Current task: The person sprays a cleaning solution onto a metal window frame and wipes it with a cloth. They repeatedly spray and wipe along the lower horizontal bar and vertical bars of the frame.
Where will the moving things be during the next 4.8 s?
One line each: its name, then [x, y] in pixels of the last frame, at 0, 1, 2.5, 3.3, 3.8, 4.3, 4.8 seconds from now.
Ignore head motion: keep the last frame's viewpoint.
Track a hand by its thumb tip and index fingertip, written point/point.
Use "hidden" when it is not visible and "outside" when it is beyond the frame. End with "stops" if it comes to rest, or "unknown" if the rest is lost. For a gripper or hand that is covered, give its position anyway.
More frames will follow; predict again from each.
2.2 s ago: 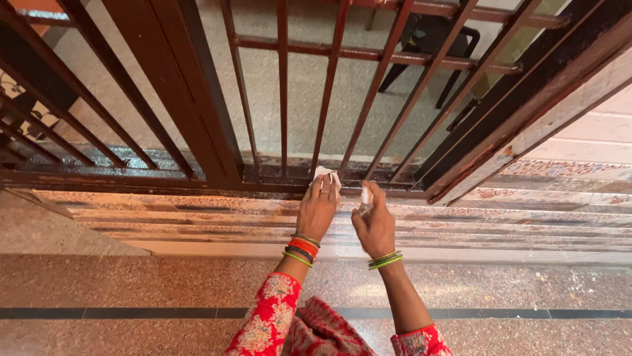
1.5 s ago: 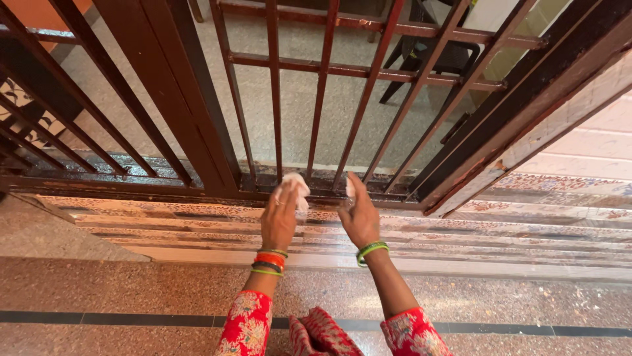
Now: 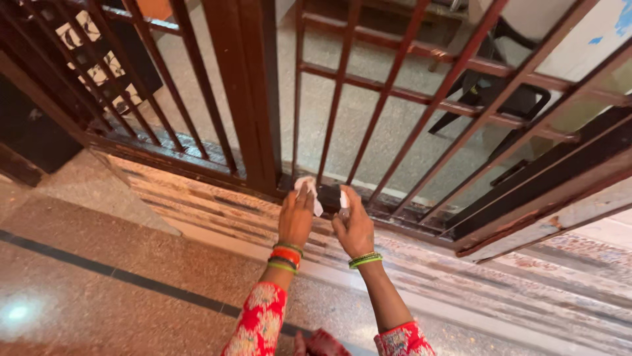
small clear spray bottle with white nozzle: [345, 205] [323, 200] [293, 196] [297, 201] [301, 204] [296, 202] [276, 192]
crumpled white cloth: [308, 192] [296, 188] [275, 187] [284, 169] [270, 150] [251, 171] [247, 158]
left hand: [307, 206]/[310, 191] [290, 203]/[297, 184] [257, 199]/[272, 186] [277, 187]/[286, 178] [259, 164]/[262, 155] [247, 184]/[251, 169] [248, 173]/[248, 156]
right hand: [336, 215]/[344, 185] [313, 210]/[326, 183] [282, 202]/[298, 175] [286, 209]/[302, 182] [289, 213]/[305, 183] [285, 211]/[300, 181] [264, 201]/[281, 172]

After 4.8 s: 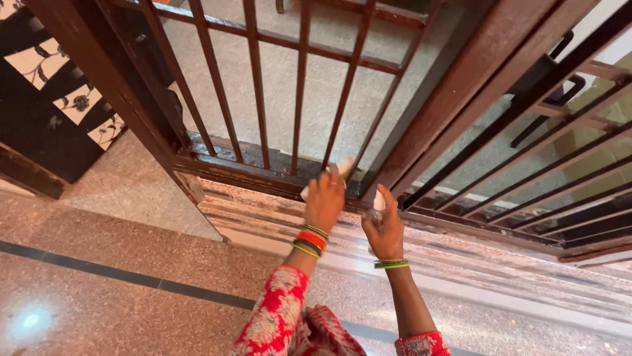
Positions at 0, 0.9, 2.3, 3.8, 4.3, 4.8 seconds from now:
small clear spray bottle with white nozzle: [378, 208] [332, 206] [323, 205] stops
crumpled white cloth: [336, 173] [306, 169] [301, 173] [298, 172] [278, 182] [296, 174]
left hand: [338, 189]/[336, 172] [307, 185]/[310, 166] [293, 189]/[300, 171] [292, 189]/[291, 175] [268, 200]/[270, 180] [298, 191]/[296, 176]
right hand: [365, 217]/[381, 187] [321, 215]/[334, 186] [312, 214]/[326, 183] [315, 222]/[318, 186] [315, 213]/[321, 181] [311, 217]/[319, 183]

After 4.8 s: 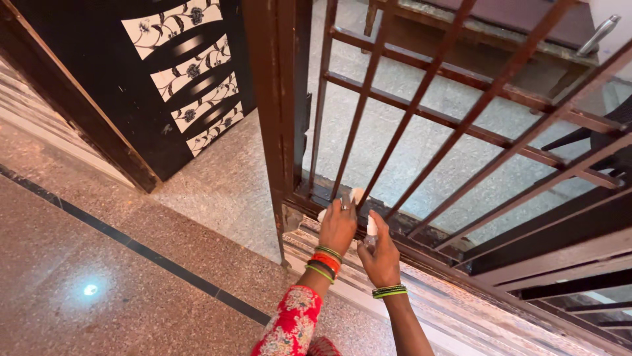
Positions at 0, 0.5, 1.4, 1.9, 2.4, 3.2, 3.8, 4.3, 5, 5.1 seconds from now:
small clear spray bottle with white nozzle: [371, 232] [364, 229] [332, 216] [333, 214] [330, 208] [327, 189] [321, 190] [301, 147] [323, 153] [326, 152]
crumpled white cloth: [351, 198] [328, 187] [324, 199] [305, 160] [309, 134] [315, 181] [344, 187] [328, 184] [344, 194] [346, 196]
left hand: [350, 214]/[351, 199] [319, 205]/[324, 186] [312, 209]/[321, 196] [311, 171]/[305, 159] [311, 147]/[309, 119] [326, 199]/[324, 183] [319, 216]/[325, 182] [315, 154]/[307, 140] [337, 158]/[328, 141] [339, 159]/[330, 143]
right hand: [360, 243]/[374, 211] [353, 240]/[368, 208] [321, 229]/[335, 196] [322, 223]/[337, 193] [319, 216]/[336, 188] [336, 191]/[338, 178] [350, 189]/[353, 188] [327, 179]/[338, 186] [329, 203]/[331, 197] [335, 207]/[337, 198]

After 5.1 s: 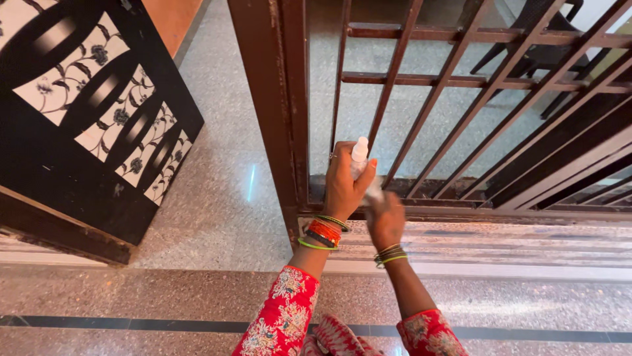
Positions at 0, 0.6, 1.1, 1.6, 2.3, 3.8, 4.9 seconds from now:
small clear spray bottle with white nozzle: [358, 161] [365, 163] [341, 155] [337, 177] [334, 182] [354, 181] [339, 195]
crumpled white cloth: [373, 192] [383, 187] [386, 137] [362, 175] [360, 182] [366, 188] [383, 132]
left hand: [374, 163]/[359, 150] [377, 157]/[364, 145] [352, 154]/[332, 132] [351, 177]/[336, 158] [347, 182]/[324, 157] [365, 188]/[352, 159] [350, 190]/[338, 162]
right hand: [366, 207]/[366, 198] [371, 208]/[368, 202] [376, 160]/[367, 142] [350, 194]/[346, 184] [358, 202]/[351, 193] [364, 202]/[360, 193] [377, 147]/[385, 133]

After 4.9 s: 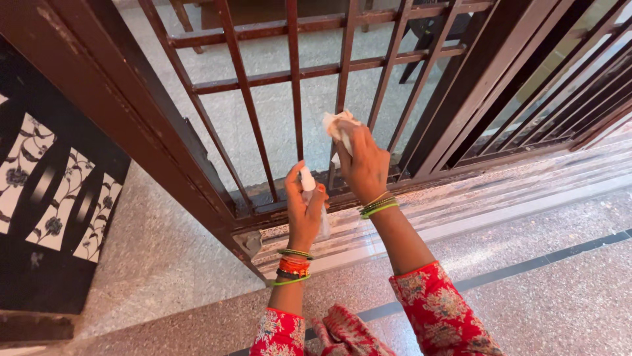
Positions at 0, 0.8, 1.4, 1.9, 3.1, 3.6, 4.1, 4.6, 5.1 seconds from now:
small clear spray bottle with white nozzle: [313, 195] [297, 195] [306, 194] [299, 193] [300, 189] [319, 188] [333, 190] [336, 190] [339, 190]
crumpled white cloth: [339, 127] [332, 114] [338, 149] [329, 185] [330, 174] [373, 116] [371, 143] [361, 189] [356, 131]
left hand: [322, 187]/[304, 164] [300, 183]/[285, 158] [316, 191]/[309, 172] [315, 189]/[300, 172] [312, 198]/[293, 164] [331, 187]/[314, 166] [346, 190]/[328, 170] [346, 190]/[331, 169] [349, 190]/[336, 169]
right hand: [337, 141]/[341, 126] [338, 135]/[339, 121] [342, 166]/[333, 157] [333, 198]/[331, 186] [340, 191]/[335, 178] [365, 142]/[357, 129] [369, 162]/[360, 147] [366, 196]/[362, 188] [369, 153]/[367, 137]

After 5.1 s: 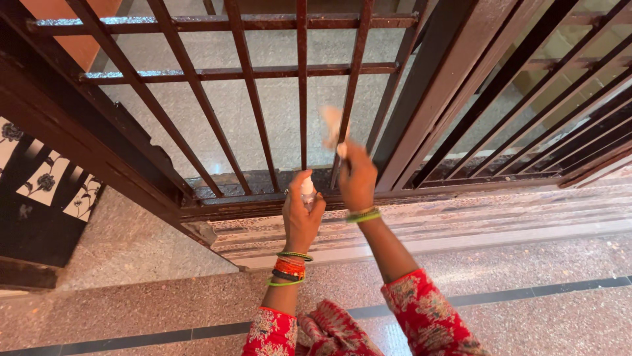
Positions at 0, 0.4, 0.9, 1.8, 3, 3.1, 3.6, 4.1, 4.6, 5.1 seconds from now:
small clear spray bottle with white nozzle: [307, 193] [311, 196] [312, 193] [328, 194] [320, 191] [320, 190] [321, 194] [321, 197] [323, 196] [340, 189]
crumpled white cloth: [336, 133] [347, 164] [356, 185] [378, 135] [347, 192] [348, 185] [346, 189] [404, 121] [381, 174] [369, 182]
left hand: [319, 194]/[306, 171] [321, 195]/[310, 171] [322, 198]/[312, 172] [338, 193]/[329, 171] [329, 192]/[319, 169] [329, 195]/[318, 170] [329, 196]/[319, 173] [330, 199]/[321, 175] [332, 199]/[322, 176] [350, 192]/[340, 168]
right hand: [347, 158]/[345, 142] [353, 172]/[345, 158] [350, 204]/[344, 189] [366, 161]/[355, 143] [346, 198]/[345, 189] [350, 184]/[349, 176] [342, 198]/[345, 186] [393, 139]/[394, 124] [383, 178]/[390, 173] [353, 194]/[354, 188]

